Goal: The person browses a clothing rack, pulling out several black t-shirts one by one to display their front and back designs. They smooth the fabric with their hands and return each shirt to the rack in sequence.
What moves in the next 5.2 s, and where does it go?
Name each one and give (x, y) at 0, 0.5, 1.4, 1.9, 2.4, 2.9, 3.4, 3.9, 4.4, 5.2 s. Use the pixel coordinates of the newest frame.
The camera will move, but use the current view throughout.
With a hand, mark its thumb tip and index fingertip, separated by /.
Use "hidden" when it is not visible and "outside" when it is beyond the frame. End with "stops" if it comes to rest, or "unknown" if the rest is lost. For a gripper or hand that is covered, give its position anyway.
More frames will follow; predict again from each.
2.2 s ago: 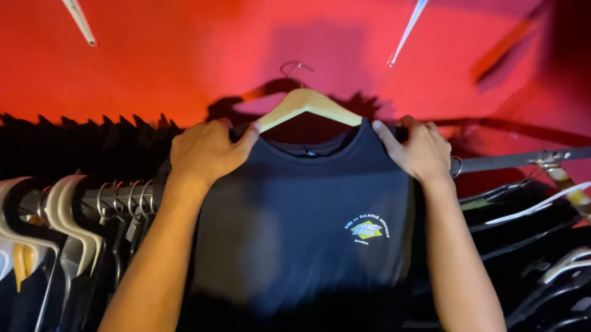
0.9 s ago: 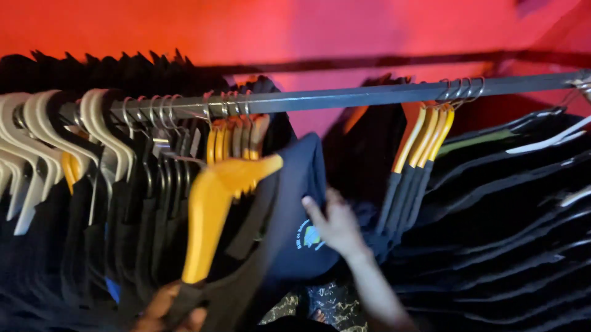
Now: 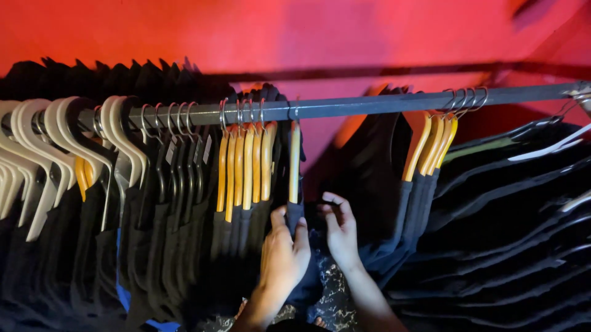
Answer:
black t-shirt with small chest logo on wooden hanger: (295, 207) (283, 206) (268, 185) (286, 204) stops
plain black t-shirt on wooden hanger: (390, 184) (390, 184) (379, 183) (351, 185) (318, 194) (325, 195) (347, 223) (390, 242) (402, 222) (360, 152)
left hand: (301, 223)/(292, 212) (290, 224)/(280, 208) (250, 237)/(275, 207) (331, 241)/(327, 204) (317, 211)/(312, 196) (304, 212)/(299, 200) (347, 265)/(338, 235) (352, 164)/(363, 123) (354, 152)/(341, 131) (315, 69)/(298, 58)
right hand: (328, 208)/(327, 196) (301, 207)/(299, 195) (379, 200)/(402, 189) (338, 205)/(355, 193) (329, 225)/(324, 203) (373, 170)/(374, 155) (333, 227)/(340, 207) (457, 252)/(438, 235) (493, 190)/(492, 166) (431, 66)/(435, 53)

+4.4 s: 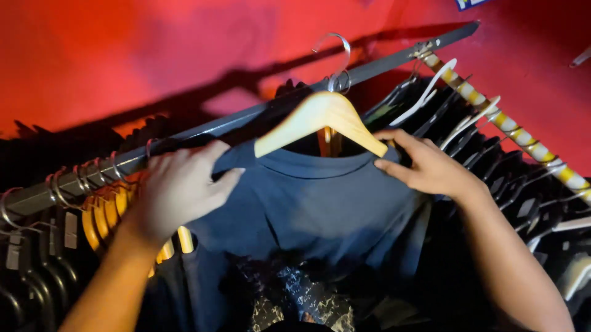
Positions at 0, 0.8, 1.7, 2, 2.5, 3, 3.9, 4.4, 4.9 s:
plain black t-shirt on wooden hanger: (314, 221) (262, 161) (274, 175) (264, 180) (248, 212) (251, 208) (245, 187) stops
left hand: (241, 173)/(222, 154) (174, 95)/(153, 87) (195, 207)/(177, 203) (120, 226)/(114, 211) (78, 295)/(67, 272) (139, 293)/(152, 292) (179, 230)/(154, 209) (189, 152)/(179, 123) (227, 215)/(213, 183)
right hand: (378, 163)/(372, 140) (296, 59)/(296, 45) (339, 166)/(339, 172) (386, 156)/(381, 149) (387, 181)/(393, 168) (353, 188)/(360, 177) (332, 164)/(346, 151) (297, 101)/(293, 76) (266, 179)/(264, 148)

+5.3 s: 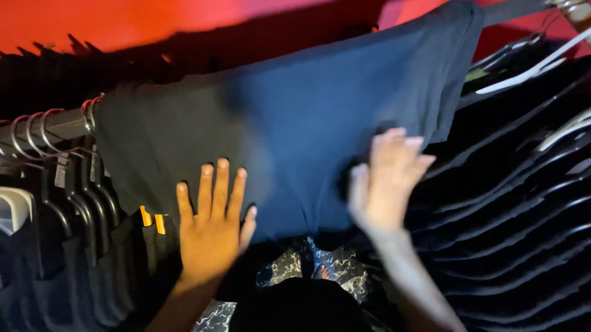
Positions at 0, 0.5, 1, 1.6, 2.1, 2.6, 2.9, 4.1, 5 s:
left hand: (252, 207)/(243, 170) (238, 227)/(232, 187) (226, 219)/(234, 184) (256, 208)/(264, 181) (240, 235)/(246, 214) (251, 229)/(239, 215) (264, 225)/(258, 210) (289, 55)/(255, 69) (284, 73)/(278, 48)
right hand: (353, 173)/(371, 143) (338, 198)/(342, 169) (316, 206)/(317, 180) (353, 164)/(338, 162) (297, 230)/(292, 209) (327, 203)/(319, 196) (397, 191)/(387, 182) (373, 38)/(370, 23) (312, 82)/(308, 40)

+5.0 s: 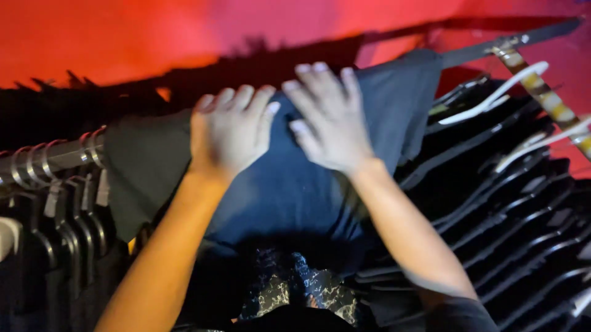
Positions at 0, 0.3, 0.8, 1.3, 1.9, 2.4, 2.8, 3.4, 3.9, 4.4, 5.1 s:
plain black t-shirt on wooden hanger: (282, 184) (282, 184) (282, 184) (275, 168) (265, 178) (324, 259) (330, 245) (226, 248) (224, 202) (208, 244) (208, 244)
black Forever Green t-shirt on wooden hanger: hidden hidden hidden hidden hidden (342, 148) (342, 148) (342, 148) (342, 148) (333, 184) (347, 232)
left hand: (277, 109)/(272, 88) (275, 105)/(268, 90) (242, 70)/(228, 90) (218, 112)/(194, 100) (240, 86)/(203, 82) (318, 175)/(298, 136) (304, 162)/(289, 145) (237, 189)/(221, 162) (233, 217)/(222, 175) (284, 214)/(291, 197) (303, 181)/(301, 139)
right hand: (301, 117)/(297, 81) (342, 154)/(353, 122) (407, 93)/(407, 92) (357, 84)/(372, 89) (417, 114)/(429, 116) outside/(444, 294) (362, 298)/(362, 282) (237, 245)/(244, 229) (333, 171)/(338, 158) (365, 175)/(385, 148) (428, 220)/(439, 184)

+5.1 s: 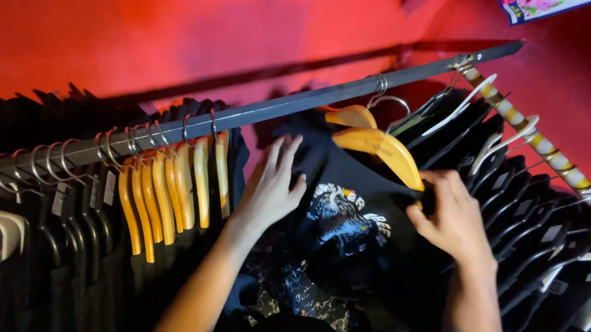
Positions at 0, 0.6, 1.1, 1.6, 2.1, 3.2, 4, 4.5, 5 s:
black Forever Green t-shirt on wooden hanger: (344, 221) (331, 227) (274, 176) (266, 147) (272, 145) (313, 201) (297, 200) (293, 190) (281, 188)
left hand: (302, 177)/(299, 138) (243, 205)/(226, 165) (166, 83)/(146, 67) (173, 77)/(161, 72) (182, 146)/(175, 154) (199, 299)/(190, 263) (206, 300)/(198, 298) (225, 283)/(222, 282) (255, 249)/(225, 227)
right hand: (414, 208)/(422, 175) (446, 151)/(466, 125) (336, 52)/(348, 46) (315, 52)/(315, 52) (361, 95)/(359, 103) (427, 230)/(414, 211) (383, 215)/(383, 222) (371, 213)/(362, 218) (352, 214)/(359, 196)

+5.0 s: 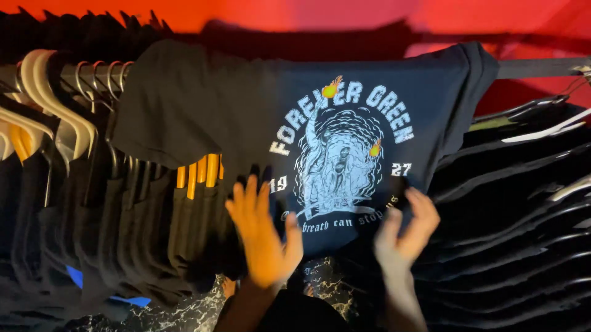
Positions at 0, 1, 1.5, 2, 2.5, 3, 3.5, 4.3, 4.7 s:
left hand: (287, 217)/(263, 186) (285, 203)/(256, 174) (294, 149)/(279, 115) (291, 149)/(279, 116) (286, 162)/(280, 128) (272, 221)/(255, 174) (266, 221)/(253, 175) (267, 221)/(258, 177) (268, 222)/(258, 177)
right hand: (396, 211)/(409, 194) (293, 155)/(293, 115) (321, 131)/(326, 96) (336, 136)/(354, 102) (318, 199)/(320, 181) (275, 225)/(267, 198) (336, 238)/(335, 221) (419, 147)/(414, 136) (308, 226)/(314, 191)

